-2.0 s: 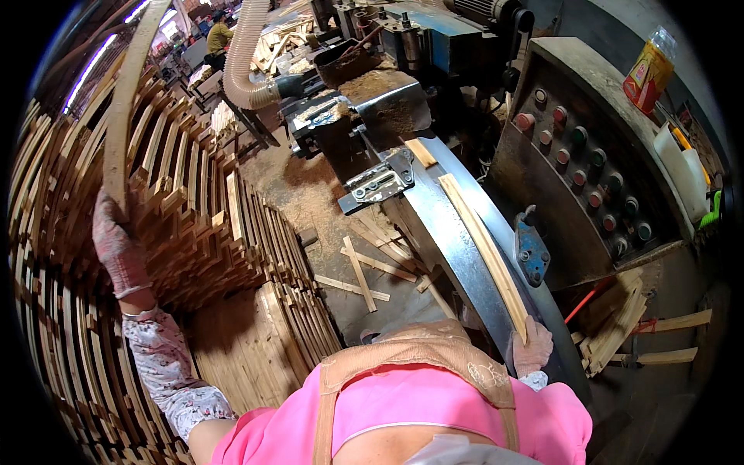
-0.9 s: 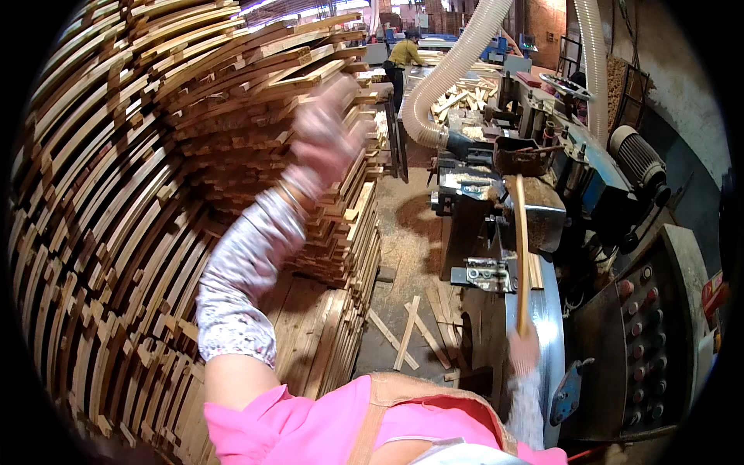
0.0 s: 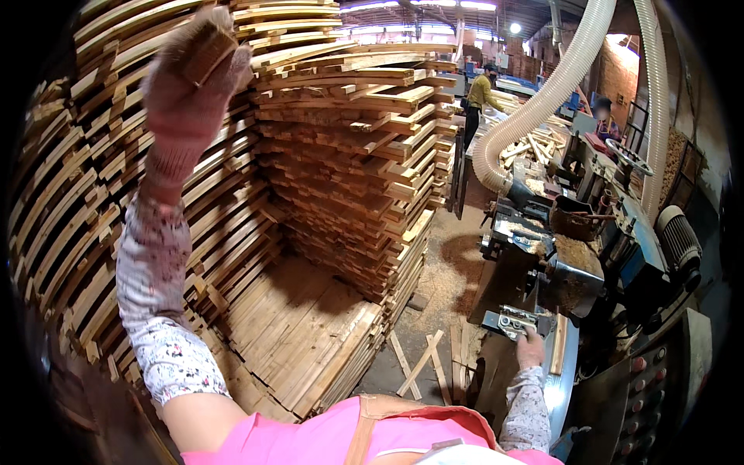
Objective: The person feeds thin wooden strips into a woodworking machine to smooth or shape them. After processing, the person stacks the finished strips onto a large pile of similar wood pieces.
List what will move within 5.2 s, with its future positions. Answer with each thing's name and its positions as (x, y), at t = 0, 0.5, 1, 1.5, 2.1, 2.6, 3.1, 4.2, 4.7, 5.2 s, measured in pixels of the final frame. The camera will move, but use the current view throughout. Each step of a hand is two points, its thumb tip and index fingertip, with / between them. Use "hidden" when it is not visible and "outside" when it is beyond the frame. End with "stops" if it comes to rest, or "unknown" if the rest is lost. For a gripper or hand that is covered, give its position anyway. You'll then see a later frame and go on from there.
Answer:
thin wooden strip: (203, 52) (500, 215) (529, 429) (560, 344) (546, 362) (549, 323) (549, 323) hidden hidden hidden
thin wooden strip: (203, 52) (557, 257) (527, 429) (583, 319) (557, 388) (587, 405) (558, 390) (554, 346) hidden hidden
thin wooden strip: hidden hidden hidden hidden hidden hidden hidden (353, 188) (484, 291) (538, 421)
thin wooden strip: hidden hidden hidden hidden hidden hidden hidden (355, 193) (475, 291) (528, 421)
thin wooden strip: hidden hidden hidden hidden hidden hidden hidden (330, 191) (453, 343) (481, 344)
thin wooden strip: hidden hidden hidden hidden hidden hidden hidden (319, 185) (439, 340) (468, 330)
left hand: (221, 59)/(230, 24) (502, 52)/(515, 58) (532, 326)/(528, 317) (360, 62)/(344, 38) (279, 50)/(260, 53) (280, 55)/(267, 56) (269, 56)/(262, 59) (373, 334)/(377, 319) (470, 390)/(470, 389) (471, 385)/(474, 386)
right hand: (523, 336)/(526, 329) (473, 353)/(519, 331) outside (552, 383)/(569, 379) (519, 446)/(531, 447) outside/(533, 461) (515, 453)/(524, 452) (418, 308)/(430, 280) (466, 381)/(486, 361) outside

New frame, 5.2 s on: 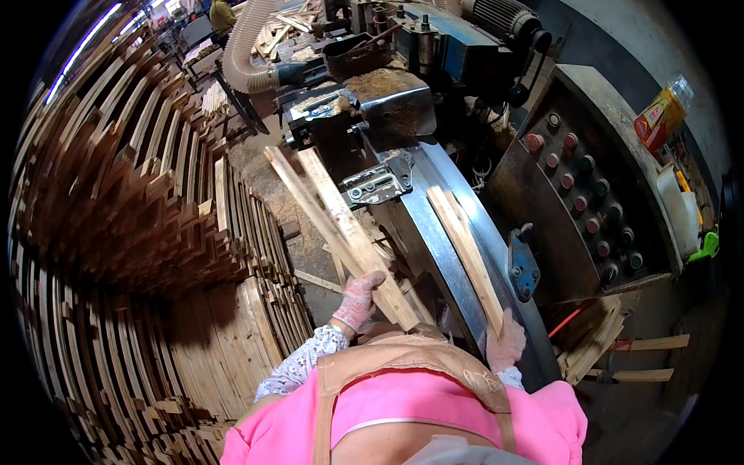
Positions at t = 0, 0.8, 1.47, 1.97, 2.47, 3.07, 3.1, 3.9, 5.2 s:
thin wooden strip: (474, 250) (424, 159) hidden hidden hidden hidden hidden hidden hidden
thin wooden strip: (465, 258) (471, 250) (439, 183) (439, 183) hidden hidden hidden hidden hidden
thin wooden strip: (353, 232) (338, 293) (321, 190) (471, 254) (429, 172) hidden hidden hidden hidden
thin wooden strip: (329, 232) (330, 295) (320, 191) (489, 259) (445, 136) (453, 213) (452, 208) hidden hidden
thin wooden strip: hidden hidden hidden hidden hidden (43, 122) (38, 137) (443, 222) (449, 198)
left hand: (380, 274)/(384, 271) (345, 286)/(348, 291) (371, 237)/(360, 235) (386, 298)/(380, 280) unknown
right hand: (488, 331)/(507, 310) (494, 330)/(510, 310) (408, 243)/(402, 226) (495, 333)/(510, 309) (455, 208)/(469, 192) (483, 279)/(491, 264) (480, 270)/(487, 255) (468, 311)/(476, 287) (480, 255)/(488, 243)

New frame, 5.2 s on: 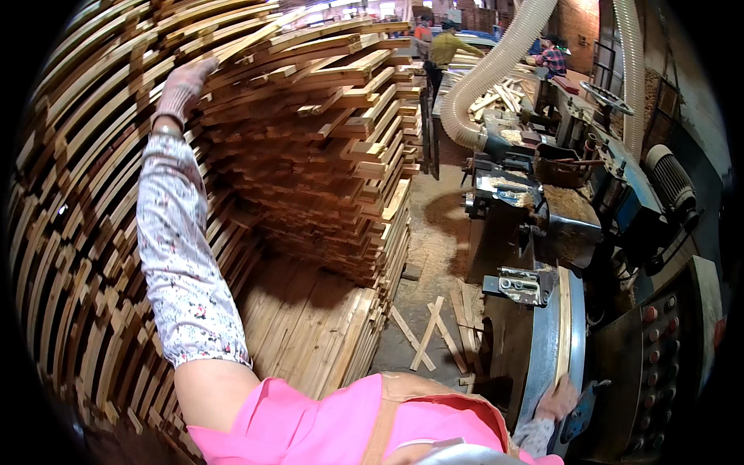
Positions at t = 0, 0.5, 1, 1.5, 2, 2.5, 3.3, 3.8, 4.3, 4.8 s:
thin wooden strip: (564, 325) (571, 306) hidden hidden hidden hidden hidden hidden hidden hidden
thin wooden strip: (250, 41) (439, 168) (559, 351) (566, 305) hidden hidden hidden hidden hidden hidden
thin wooden strip: (250, 41) (418, 162) (480, 274) (516, 249) (564, 340) (565, 316) hidden hidden hidden hidden
thin wooden strip: hidden hidden hidden hidden (316, 32) (325, 50) (554, 346) (588, 263) (561, 379) (579, 313)
thin wooden strip: hidden hidden hidden hidden (317, 32) (319, 49) (473, 311) (473, 299) (434, 297) (467, 246)
left hand: (216, 57)/(207, 67) (449, 284)/(394, 237) (458, 346)/(449, 327) (491, 354)/(492, 324) (259, 63)/(268, 29) (296, 136)/(273, 100) (476, 314)/(475, 318) (472, 312)/(468, 311) (434, 310)/(427, 307) (469, 281)/(469, 277)
right hand: (554, 385)/(566, 378) (465, 285)/(491, 241) (549, 410)/(562, 397) (505, 271)/(499, 264) (547, 414)/(555, 404) (523, 283)/(531, 274) (517, 427)/(538, 404) (563, 323)/(577, 311) (525, 452)/(538, 444) (551, 332)/(559, 322)

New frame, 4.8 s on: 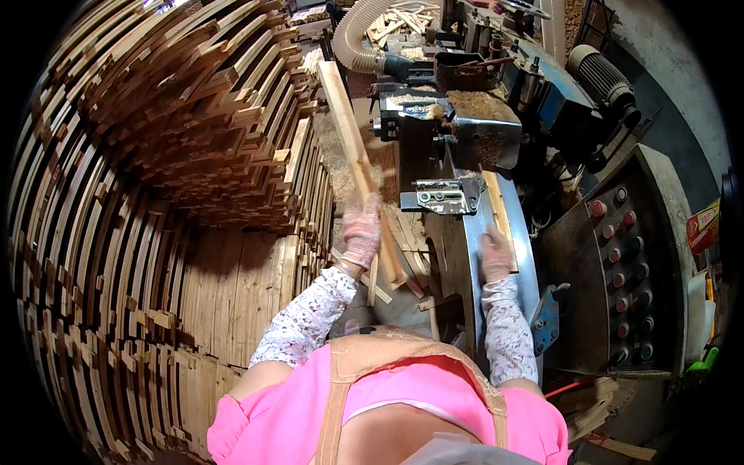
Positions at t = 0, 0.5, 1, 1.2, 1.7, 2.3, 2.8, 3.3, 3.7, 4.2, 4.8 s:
thin wooden strip: (498, 209) (469, 170) hidden hidden hidden hidden hidden hidden hidden hidden hidden
thin wooden strip: (358, 169) (505, 290) (487, 200) (486, 201) hidden hidden hidden hidden hidden hidden hidden
thin wooden strip: hidden hidden (148, 28) (136, 36) (349, 83) (490, 208) (476, 185) hidden hidden hidden hidden
thin wooden strip: hidden hidden (128, 31) (113, 39) (291, 91) (367, 151) (439, 153) (495, 225) (484, 202) hidden hidden
thin wooden strip: hidden hidden hidden hidden hidden hidden hidden (118, 45) (315, 94) (492, 250) hidden
left hand: (374, 203)/(375, 200) (225, 85)/(194, 56) (105, 61)/(99, 63) (88, 90)/(87, 87) (347, 241)/(344, 232) (365, 257)/(369, 253) (180, 95)/(158, 73) (87, 77)/(85, 61) (354, 241)/(370, 227) (142, 47)/(138, 17) (395, 117)/(369, 109)
right hand: (482, 237)/(489, 225) (497, 353)/(510, 337) (492, 238)/(494, 230) (448, 231)/(448, 226) (357, 162)/(350, 142) (496, 251)/(500, 243) (457, 228)/(459, 214) (495, 246)/(497, 238) (347, 135)/(312, 147) (501, 307)/(506, 297) (434, 172)/(428, 163)

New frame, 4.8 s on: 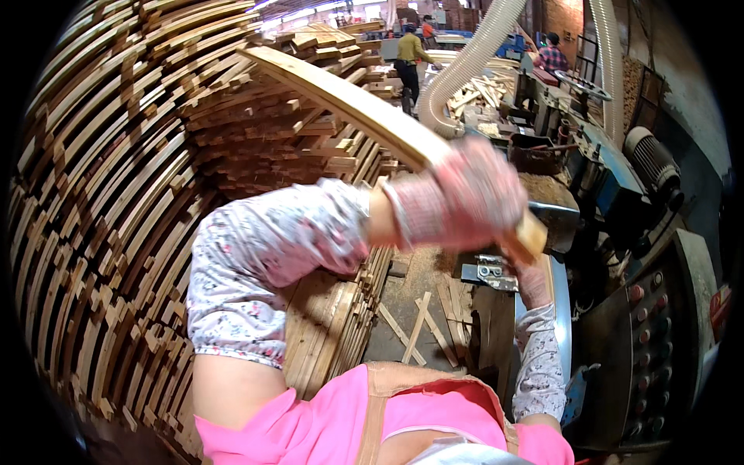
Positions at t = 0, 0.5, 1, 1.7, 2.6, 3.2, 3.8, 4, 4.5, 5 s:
thin wooden strip: (372, 116) (525, 240) (522, 355) (567, 245) (551, 306) (551, 268) hidden hidden hidden hidden
thin wooden strip: (372, 126) (518, 244) (532, 378) (550, 295) hidden hidden hidden hidden hidden hidden
thin wooden strip: hidden hidden hidden hidden (322, 8) (564, 278) (549, 284) (549, 284) hidden hidden
thin wooden strip: hidden hidden hidden hidden (343, 9) (562, 279) (571, 267) (562, 274) (549, 334) (554, 289)
thin wooden strip: hidden hidden hidden hidden hidden hidden hidden hidden (326, 40) (370, 53)
thin wooden strip: hidden hidden hidden hidden hidden hidden hidden hidden (337, 39) (404, 54)
left hand: (504, 203)/(486, 191) (518, 386)/(521, 381) (493, 343)/(516, 330) (422, 79)/(428, 56) (331, 29)/(317, 8) (480, 354)/(495, 333) (455, 205)/(466, 180) (406, 75)/(411, 54) (308, 25)/(298, 25) (371, 99)/(365, 93)
right hand: (513, 253)/(509, 244) (500, 385)/(553, 370) (500, 459)/(523, 453) (547, 345)/(565, 337) (540, 366)/(548, 362) (520, 366)/(552, 349) (552, 334)/(574, 328) (549, 345)/(562, 336) (535, 405)/(544, 398) (520, 270)/(531, 250)

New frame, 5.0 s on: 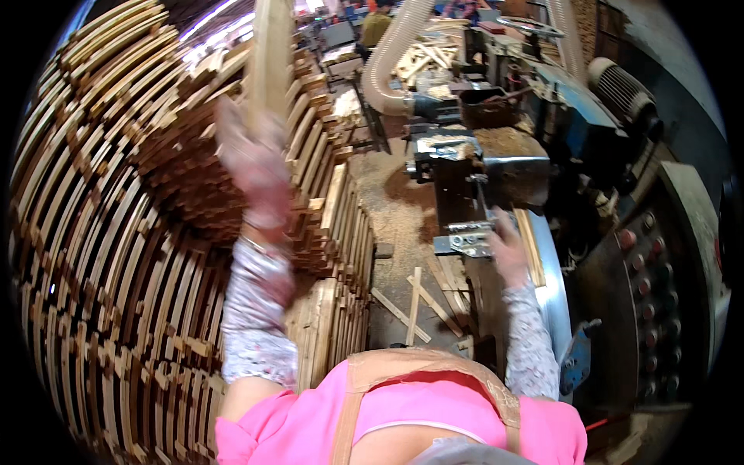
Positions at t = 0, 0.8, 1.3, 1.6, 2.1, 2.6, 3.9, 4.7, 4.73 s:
thin wooden strip: (270, 58) (526, 257) (524, 230) hidden hidden hidden hidden hidden hidden
thin wooden strip: (270, 58) (549, 221) (531, 304) (540, 292) (529, 249) (529, 249) hidden hidden hidden
thin wooden strip: hidden hidden (251, 43) (250, 48) (265, 67) (536, 320) (534, 265) (520, 215) (519, 212)
thin wooden strip: hidden hidden hidden hidden hidden hidden (180, 71) (522, 297) (532, 313)
left hand: (263, 110)/(257, 106) (426, 264)/(430, 239) (228, 69)/(215, 64) (210, 75)/(196, 73) (270, 128)/(271, 108) (440, 309)/(439, 284) (163, 95)/(165, 100) (457, 333)/(466, 306) (452, 331)/(460, 304)
right hand: (487, 234)/(496, 210) (542, 309)/(564, 294) (536, 379)/(549, 367) (542, 367)/(551, 358) (491, 230)/(497, 215) (525, 398)/(553, 381) (538, 332)/(549, 318) (520, 384)/(539, 369) (524, 390)/(544, 376)

